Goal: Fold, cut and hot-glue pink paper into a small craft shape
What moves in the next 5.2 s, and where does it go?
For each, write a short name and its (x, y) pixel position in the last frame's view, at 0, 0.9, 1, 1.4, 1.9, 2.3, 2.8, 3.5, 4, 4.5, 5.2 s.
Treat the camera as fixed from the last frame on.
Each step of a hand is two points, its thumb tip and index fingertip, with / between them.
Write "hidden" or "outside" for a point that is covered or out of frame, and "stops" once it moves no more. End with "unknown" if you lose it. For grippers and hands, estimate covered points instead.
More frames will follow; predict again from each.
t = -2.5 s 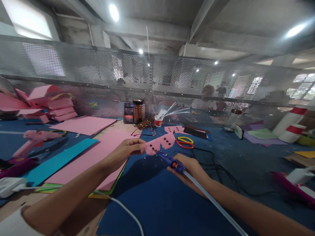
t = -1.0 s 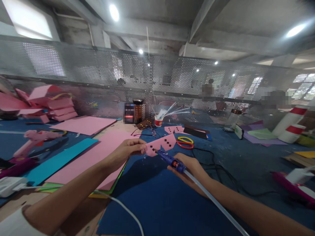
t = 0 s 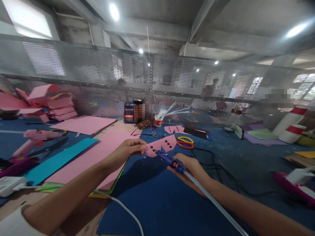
pink paper glasses with black dots: (161, 144) (154, 137) (154, 137) (157, 140) (159, 143) stops
left hand: (148, 146)/(148, 149) (148, 147)/(148, 147) (148, 147)/(148, 147) (150, 149)/(149, 150) (152, 152)/(152, 154) (152, 152)/(152, 155) (152, 151)/(151, 155) (152, 151)/(151, 155) (152, 151)/(151, 155) (152, 151)/(151, 155) (150, 150)/(148, 153)

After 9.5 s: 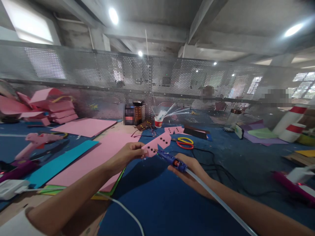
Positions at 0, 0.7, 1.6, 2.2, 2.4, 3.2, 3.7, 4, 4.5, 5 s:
pink paper glasses with black dots: (157, 143) (152, 137) (153, 140) (155, 144) (156, 144) (160, 151) (160, 156) (165, 148) (165, 151) (163, 156)
blue hot glue gun: (174, 162) (183, 167) (188, 164) (187, 172) (188, 173) (191, 174) stops
left hand: (150, 151)/(148, 153) (146, 145)/(146, 148) (146, 143)/(144, 144) (147, 145)/(148, 144) (148, 146)/(148, 145) (150, 149)/(153, 147) (151, 151)/(155, 147) (147, 143)/(149, 136) (147, 144)/(149, 142) (148, 144)/(150, 141)
right hand: (171, 168)/(176, 169) (188, 170)/(183, 164) (195, 171)/(186, 162) (200, 176)/(186, 169) (199, 176)/(186, 169) (177, 147)/(173, 144) (174, 152)/(173, 154) (179, 146)/(179, 147) (181, 148)/(180, 149) (179, 151)/(179, 153)

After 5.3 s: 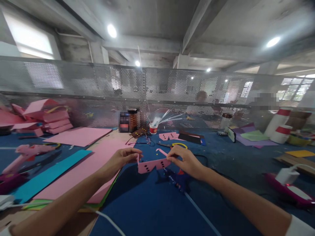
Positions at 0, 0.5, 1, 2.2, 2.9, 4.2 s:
pink paper glasses with black dots: (155, 165) (158, 159) (174, 134) hidden (169, 136) (171, 137)
right hand: (169, 158)/(168, 160) (172, 153)/(172, 154) (183, 130)/(183, 132) unknown

